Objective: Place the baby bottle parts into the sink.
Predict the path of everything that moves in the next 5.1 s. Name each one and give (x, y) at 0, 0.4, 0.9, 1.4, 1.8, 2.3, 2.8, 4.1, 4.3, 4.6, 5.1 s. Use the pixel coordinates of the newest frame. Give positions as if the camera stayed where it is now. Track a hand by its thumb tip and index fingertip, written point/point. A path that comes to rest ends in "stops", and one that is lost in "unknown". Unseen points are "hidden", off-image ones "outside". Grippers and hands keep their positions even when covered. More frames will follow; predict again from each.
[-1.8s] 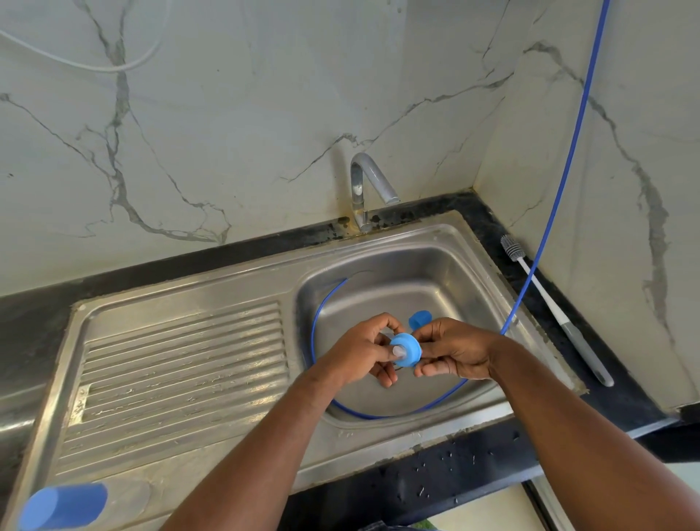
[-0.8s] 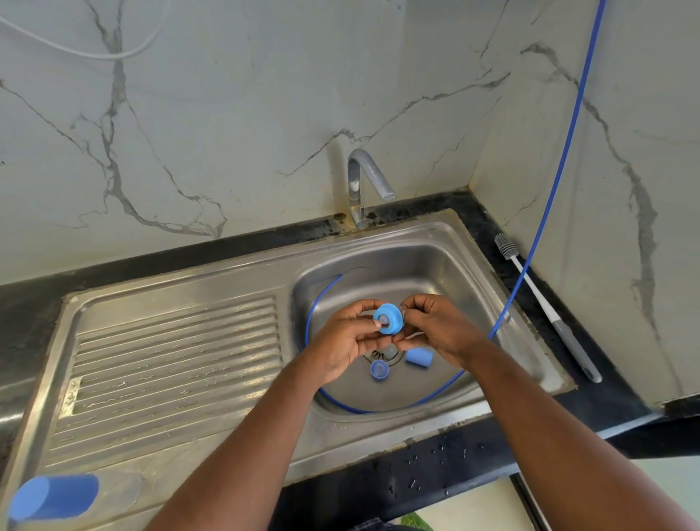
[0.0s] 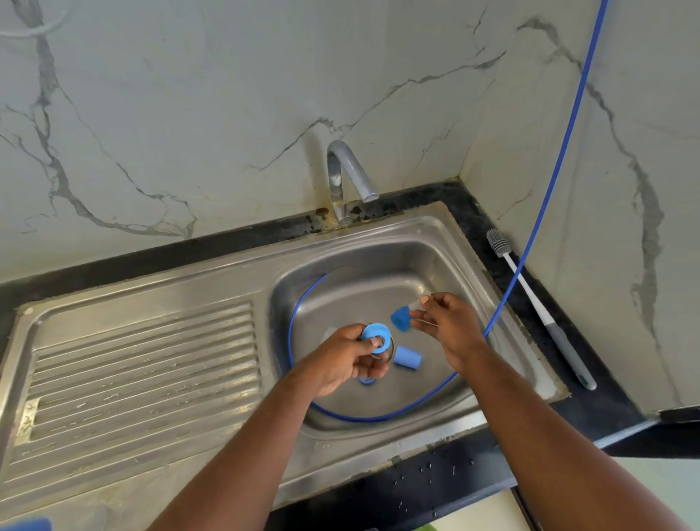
turquoise bottle collar ring: (376, 337) (397, 339) stops
light blue bottle cap: (27, 526) (27, 526) (27, 526) (27, 526) (27, 526) (27, 526) hidden (362, 321) (357, 318) (359, 282) (360, 364)
tall clear baby bottle body: (81, 519) (81, 519) (81, 519) (81, 519) (81, 519) (81, 519) hidden (332, 364) (318, 361) (301, 353) (304, 359)
clear bottle nipple: hidden hidden hidden hidden hidden hidden hidden hidden hidden (320, 303) (305, 310)
left hand: (381, 341)/(384, 344) (392, 341)/(390, 333) (396, 342)/(391, 312) (361, 330)/(361, 324) (348, 334)/(347, 327) (250, 396)/(251, 379) outside (389, 342)/(377, 311) (376, 346)/(365, 323) (341, 335)/(334, 327) (316, 353)/(315, 329)
right hand: (423, 300)/(419, 307) (428, 322)/(426, 317) (436, 326)/(424, 318) (422, 335)/(416, 329) (425, 318)/(419, 322) (309, 352)/(312, 359) outside/(52, 508) (357, 289)/(389, 311) (348, 301)/(366, 314) (360, 284)/(354, 269) (362, 356)/(381, 364)

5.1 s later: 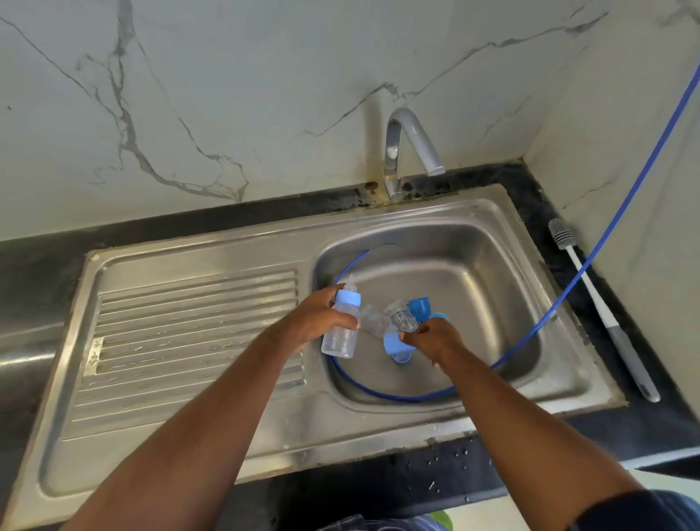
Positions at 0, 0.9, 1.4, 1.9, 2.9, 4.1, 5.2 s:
light blue bottle cap: (398, 343) (372, 345) stops
tall clear baby bottle body: (341, 332) (385, 309) (398, 315) (399, 307) (397, 292) (433, 366) (433, 366)
blue bottle collar ring: (348, 298) (410, 316) (415, 323) (426, 322) (445, 313) (476, 290) (397, 282)
clear bottle nipple: (351, 284) hidden hidden hidden hidden (467, 311) (407, 283)
left hand: (359, 327)/(359, 304) (400, 308)/(398, 293) (386, 279)/(381, 297) (399, 311)/(395, 277) (381, 267)/(373, 293) (436, 286)/(441, 279) (404, 276)/(405, 269)
right hand: (400, 336)/(420, 345) (397, 345)/(401, 323) (409, 344)/(417, 328) (424, 325)/(432, 311) (438, 316)/(450, 297) (463, 286)/(470, 297) (398, 282)/(393, 276)

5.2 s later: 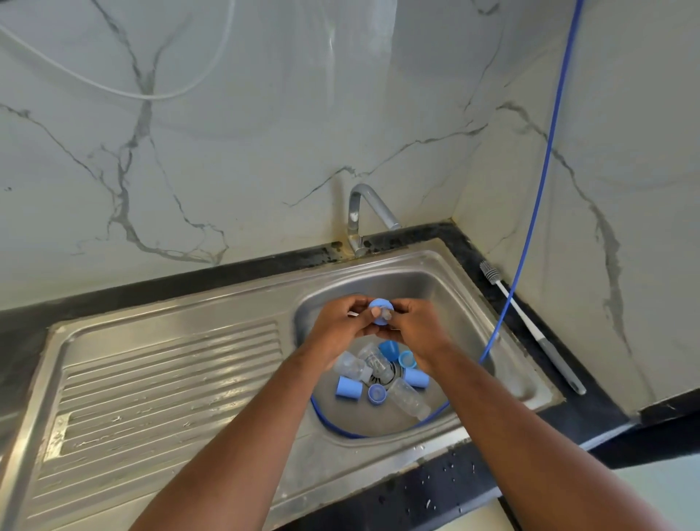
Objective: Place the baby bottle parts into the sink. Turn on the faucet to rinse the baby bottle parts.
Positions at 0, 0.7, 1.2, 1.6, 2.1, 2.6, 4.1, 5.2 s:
blue bottle collar ring: (380, 310) (397, 330) (395, 351) (373, 396) (358, 416) stops
clear bottle nipple: (384, 315) (373, 329) (361, 356) hidden hidden hidden hidden (380, 411)
left hand: (381, 310)/(380, 304) (376, 315)/(384, 322) (365, 349)/(365, 348) (357, 352)/(351, 356) (351, 351)/(347, 361) (358, 372)/(353, 381) (361, 361)/(359, 352) (357, 239)/(354, 248)
right hand: (376, 316)/(371, 311) (400, 338)/(386, 333) (398, 347)/(389, 352) (377, 392)/(382, 399) (376, 397)/(375, 398) (370, 383)/(367, 380) (403, 363)/(399, 370) (419, 301)/(416, 304)

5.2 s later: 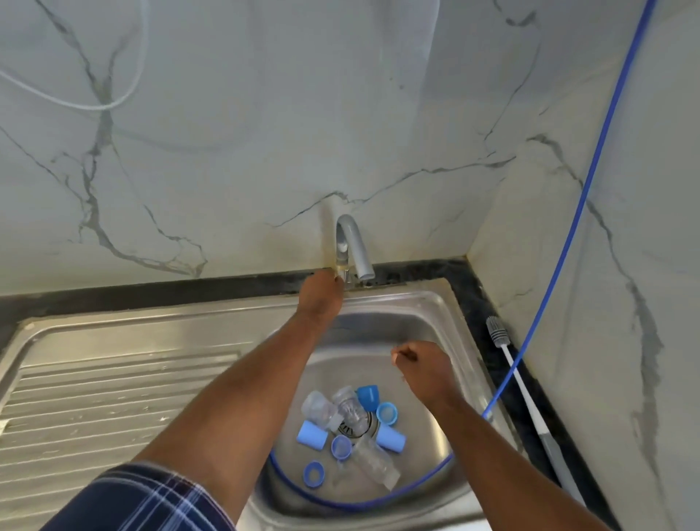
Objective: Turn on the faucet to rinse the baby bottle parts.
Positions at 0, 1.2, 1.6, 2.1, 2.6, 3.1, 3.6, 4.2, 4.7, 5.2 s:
short frosted baby bottle body: (322, 411) (322, 411) (322, 411) (322, 411) (322, 411) (316, 403) (350, 335) (350, 321) (358, 317) (346, 329)
left hand: (336, 276)/(334, 284) (344, 271)/(347, 278) (344, 271)/(346, 277) (324, 355)/(322, 368) (311, 400)/(322, 389) (300, 400)/(305, 387) (352, 362)/(355, 351) (346, 309)/(352, 304) (349, 322)/(354, 325) (336, 339)/(338, 335)
right hand: (397, 358)/(393, 362) (386, 342)/(384, 342) (387, 348)/(382, 342) (368, 387)/(361, 385) (362, 419)/(358, 421) (381, 406)/(377, 410) (353, 339)/(357, 326) (362, 307)/(356, 310) (359, 311)/(365, 300) (340, 341)/(348, 313)

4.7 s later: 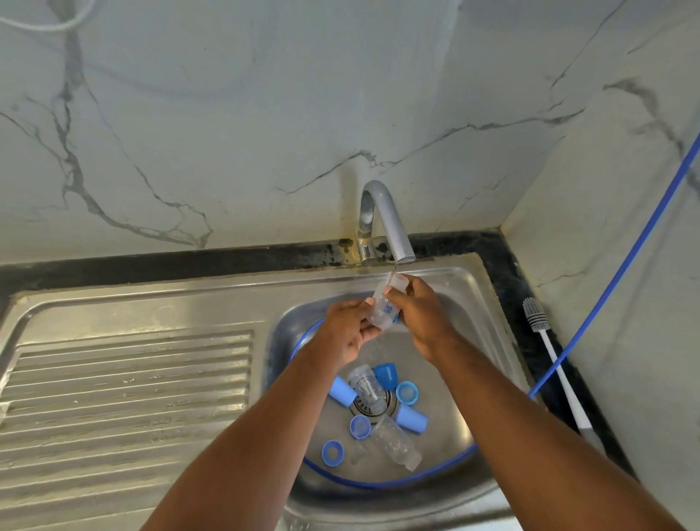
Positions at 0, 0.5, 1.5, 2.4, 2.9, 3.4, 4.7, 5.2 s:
short frosted baby bottle body: (387, 301) (374, 316) (379, 317) (376, 306) (374, 300) (380, 300) (372, 315) (377, 294)
left hand: (373, 303)/(379, 306) (359, 321)/(362, 317) (393, 332)/(378, 302) (339, 307)/(346, 291) (344, 302)/(357, 288) (363, 301)/(371, 296) (380, 343)/(372, 317) (344, 313)/(346, 301)
right hand: (386, 292)/(391, 279) (365, 326)/(373, 293) (370, 312)/(380, 292) (374, 302)/(381, 283) (370, 305)/(379, 285) (375, 295)/(392, 286) (368, 323)/(377, 311) (371, 312)/(387, 282)

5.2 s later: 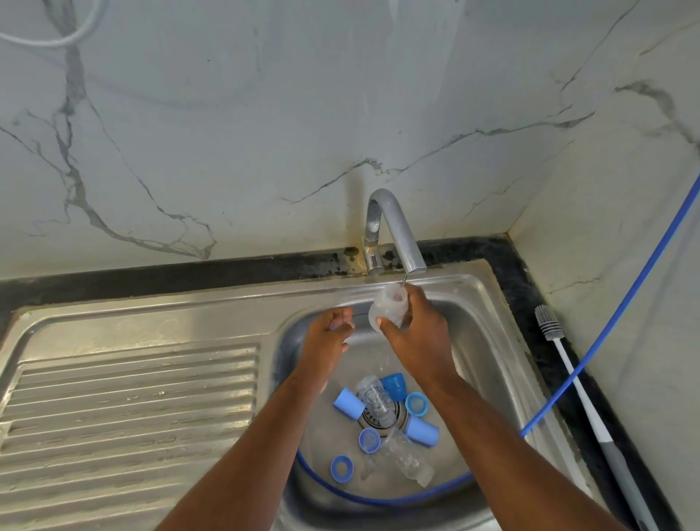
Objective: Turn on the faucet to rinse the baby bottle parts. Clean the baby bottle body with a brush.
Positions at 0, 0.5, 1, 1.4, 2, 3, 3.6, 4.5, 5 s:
short frosted baby bottle body: (388, 308) (386, 307) (392, 305) (378, 325) (384, 357) (453, 392) (496, 414) (493, 421) (526, 430)
grey and white bottle brush: (594, 417) (594, 417) (594, 417) (594, 417) (594, 417) (594, 417) (598, 423) outside (602, 513)
left hand: (352, 324)/(353, 311) (354, 319)/(358, 309) (357, 311)/(365, 306) (365, 307)/(381, 322) (392, 354)/(380, 335) (476, 386)/(452, 376) (515, 411)/(492, 400) (497, 401)/(502, 413) (533, 412)/(534, 423)
right hand: (380, 323)/(396, 292) (377, 323)/(394, 292) (382, 324)/(399, 291) (376, 342)/(384, 312) (398, 362)/(385, 360) (497, 375)/(488, 363) (634, 476)/(634, 475) outside outside

